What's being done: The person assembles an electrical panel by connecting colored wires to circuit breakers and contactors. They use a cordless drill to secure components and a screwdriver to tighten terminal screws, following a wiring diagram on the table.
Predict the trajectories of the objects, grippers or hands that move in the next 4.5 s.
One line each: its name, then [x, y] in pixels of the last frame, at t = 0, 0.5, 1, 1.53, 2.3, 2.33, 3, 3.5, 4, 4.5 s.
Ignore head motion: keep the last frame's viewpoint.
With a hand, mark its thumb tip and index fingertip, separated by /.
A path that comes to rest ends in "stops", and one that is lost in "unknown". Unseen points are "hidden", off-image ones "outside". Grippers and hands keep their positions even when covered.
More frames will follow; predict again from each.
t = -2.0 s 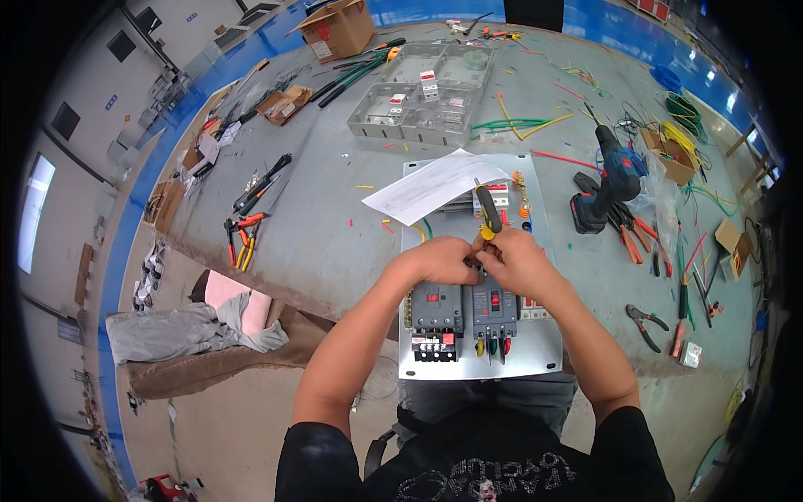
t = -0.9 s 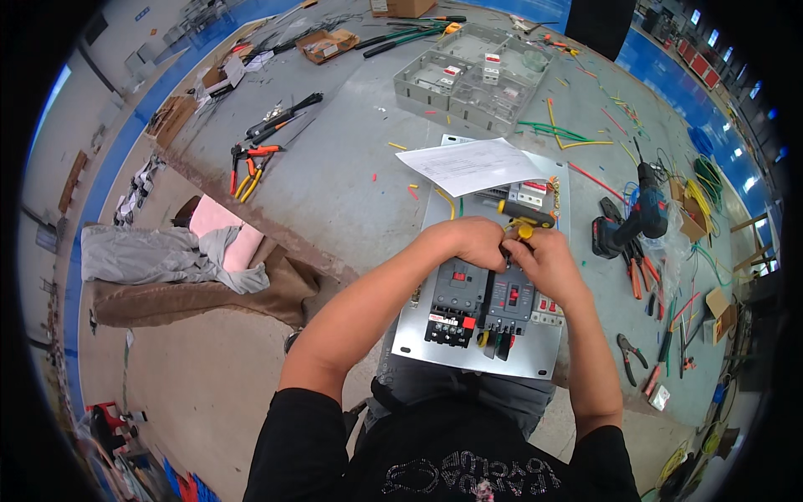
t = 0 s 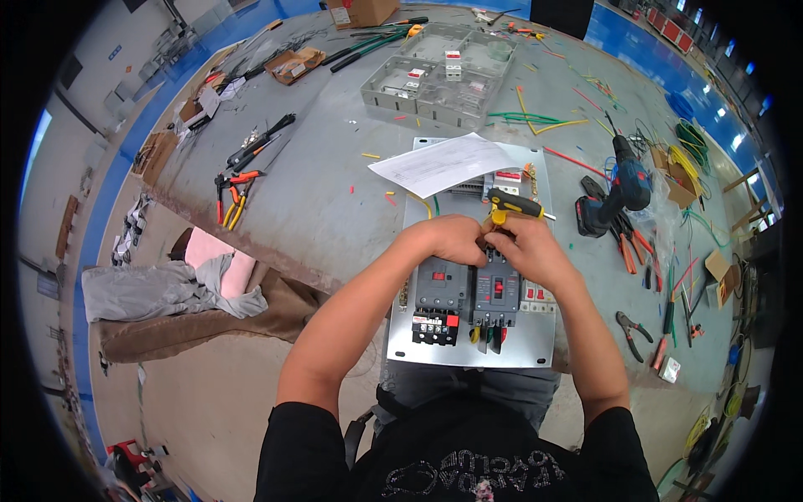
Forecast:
yellow and black T-handle hex key: [499, 216] [544, 164] [528, 113] [517, 121] [540, 131] [540, 131] [543, 160] [524, 209] [503, 222] [499, 213]
left hand: [477, 264]/[473, 251] [475, 223]/[475, 217] [498, 205]/[494, 207] [490, 221]/[492, 218] [495, 228]/[489, 217] [495, 228]/[489, 217] [483, 230]/[486, 226] [472, 227]/[485, 223] [476, 233]/[483, 226] [488, 232]/[490, 234]
right hand: [490, 237]/[491, 230] [516, 188]/[512, 190] [512, 143]/[514, 156] [502, 156]/[507, 167] [517, 160]/[523, 173] [517, 161]/[523, 173] [513, 195]/[518, 193] [504, 221]/[508, 213] [493, 237]/[495, 227] [488, 235]/[487, 225]

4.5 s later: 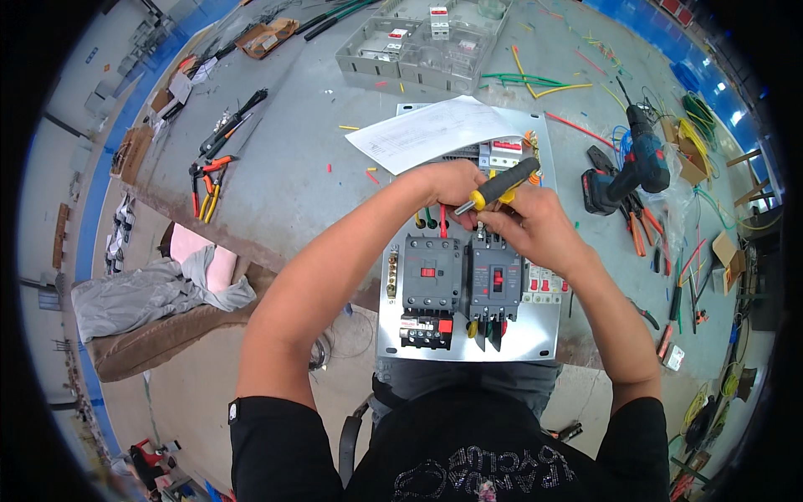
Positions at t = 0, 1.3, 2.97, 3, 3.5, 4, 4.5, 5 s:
yellow and black T-handle hex key: [499, 193] [489, 192] [514, 211] [514, 212] [512, 216] [512, 220] [515, 223] [498, 207]
yellow wire with ring terminal: [476, 221] hidden [481, 205] [481, 205] [481, 212] [488, 211] [487, 201] [481, 207]
left hand: [486, 211]/[488, 212] [479, 216]/[489, 213] [484, 227]/[487, 210] [483, 228]/[486, 210] [481, 216]/[486, 203] [485, 215]/[489, 206] [483, 215]/[488, 203] [491, 223]/[500, 202]
right hand: [487, 220]/[486, 207] [478, 217]/[486, 206] [483, 235]/[492, 223] [482, 235]/[492, 223] [486, 238]/[486, 229] [483, 238]/[488, 224] [479, 238]/[487, 223] [474, 236]/[484, 217]

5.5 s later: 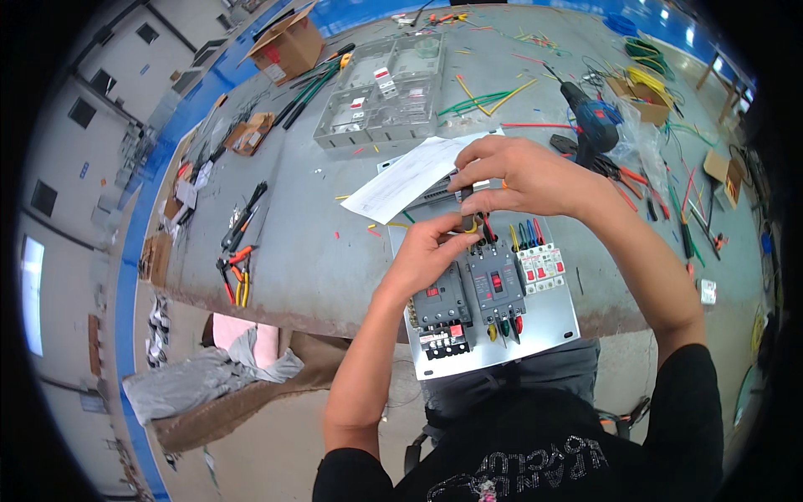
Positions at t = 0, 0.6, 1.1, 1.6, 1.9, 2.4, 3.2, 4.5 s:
yellow and black T-handle hex key: [468, 216] [464, 212] [491, 213] [460, 223] [486, 223] [470, 227] [437, 216] [457, 225]
left hand: [476, 239]/[480, 229] [469, 242]/[475, 231] [493, 232]/[487, 234] [489, 242]/[483, 242] [488, 242]/[480, 248] [482, 244]/[476, 250] [469, 245]/[466, 241] [467, 230]/[470, 221]
right hand: [474, 208]/[466, 181] [460, 244]/[449, 212] [495, 189]/[496, 180] [446, 239]/[443, 219] [512, 254]/[520, 221] [483, 216]/[491, 197] [448, 236]/[445, 222] [469, 235]/[474, 206]

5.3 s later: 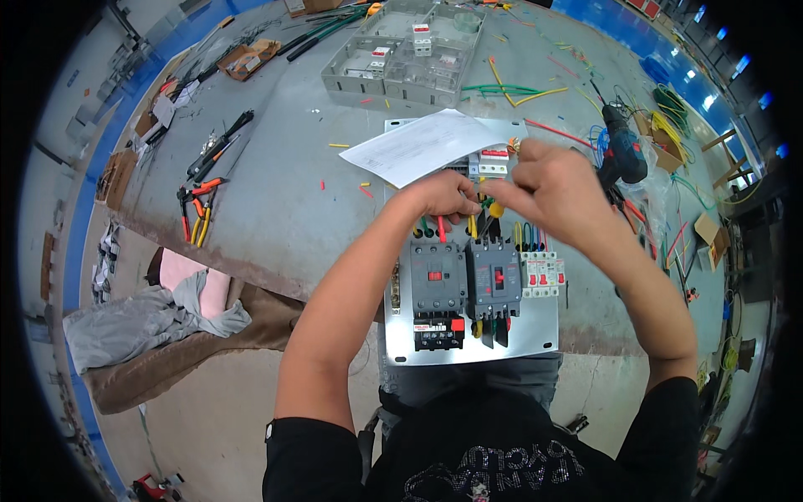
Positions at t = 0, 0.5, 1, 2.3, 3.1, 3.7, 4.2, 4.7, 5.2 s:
yellow and black T-handle hex key: [494, 207] [503, 214] [501, 213] [479, 218] [490, 214] [628, 295] stops
yellow wire with ring terminal: [473, 223] [475, 223] [473, 216] [476, 213] [468, 228] [449, 220] hidden hidden hidden
left hand: [478, 211]/[472, 210] [479, 216]/[477, 211] [481, 227]/[475, 225] [480, 229]/[480, 208] [471, 228]/[470, 216] [463, 182]/[447, 183] [435, 176]/[425, 180] [426, 178]/[415, 186] [425, 178]/[407, 186]
right hand: [493, 203]/[516, 185] [514, 219]/[500, 207] [488, 197]/[528, 198] [493, 214]/[476, 208] [476, 175]/[486, 169] [631, 261]/[622, 248] [635, 277]/[626, 270] [647, 275]/[640, 270] [651, 278]/[637, 280]

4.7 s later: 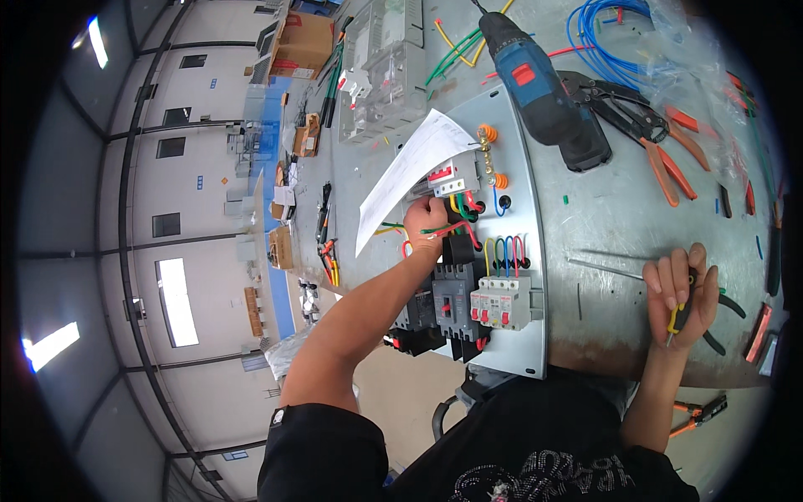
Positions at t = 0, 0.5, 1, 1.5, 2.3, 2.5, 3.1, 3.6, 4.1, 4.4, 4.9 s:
yellow and black T-handle hex key: [674, 307] [679, 305] [685, 297] [679, 297] [393, 302] [400, 296] [441, 268] [466, 250] [432, 249] [409, 261] [416, 250]
yellow wire with ring terminal: hidden hidden [443, 228] [467, 234] hidden hidden hidden hidden hidden hidden hidden
left hand: [434, 197]/[436, 203] [436, 197]/[433, 204] [442, 208]/[448, 205] [459, 228]/[472, 220] [449, 260]/[456, 245] [452, 256]/[461, 240] [452, 272]/[464, 260] [463, 273]/[470, 259] [463, 269]/[465, 246] [462, 258]/[463, 244] [448, 256]/[452, 244]
right hand: [717, 267]/[695, 264] [726, 271]/[704, 273] [723, 252]/[706, 244] [717, 251]/[695, 241] [370, 279]/[384, 275] [372, 271]/[383, 270] [414, 281]/[411, 261] [324, 254]/[360, 236] [407, 294]/[427, 253] [404, 281]/[416, 252] [423, 272]/[439, 253]

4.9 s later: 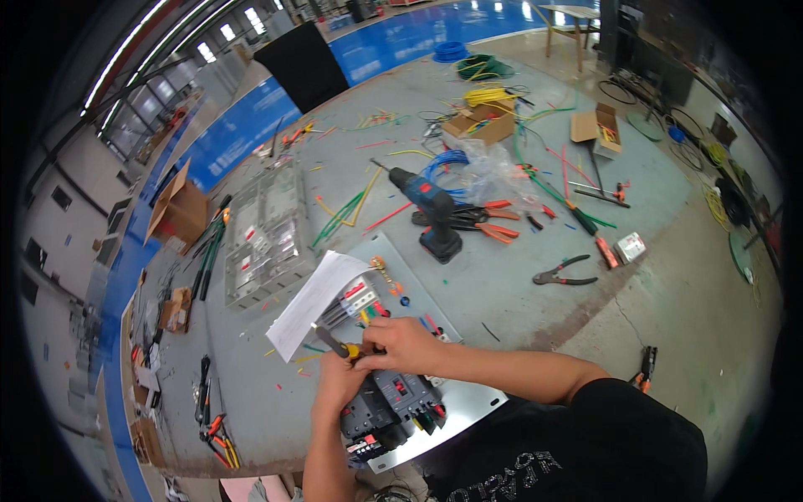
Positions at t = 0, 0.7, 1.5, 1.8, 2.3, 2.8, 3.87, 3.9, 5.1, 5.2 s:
yellow and black T-handle hex key: [350, 351] [355, 355] [347, 353] [359, 359] [345, 356] [357, 359] [363, 343] stops
left hand: [372, 360]/[372, 350] [373, 366]/[369, 362] [377, 366]/[369, 363] [377, 371]/[373, 364] [378, 372]/[372, 364] [379, 375]/[375, 362] [390, 363]/[389, 355] stops
right hand: [362, 368]/[371, 348] [359, 369]/[368, 350] [360, 364]/[369, 354] [363, 370]/[358, 356] [354, 371]/[353, 351] [366, 370]/[366, 359] [368, 359]/[376, 348] stops

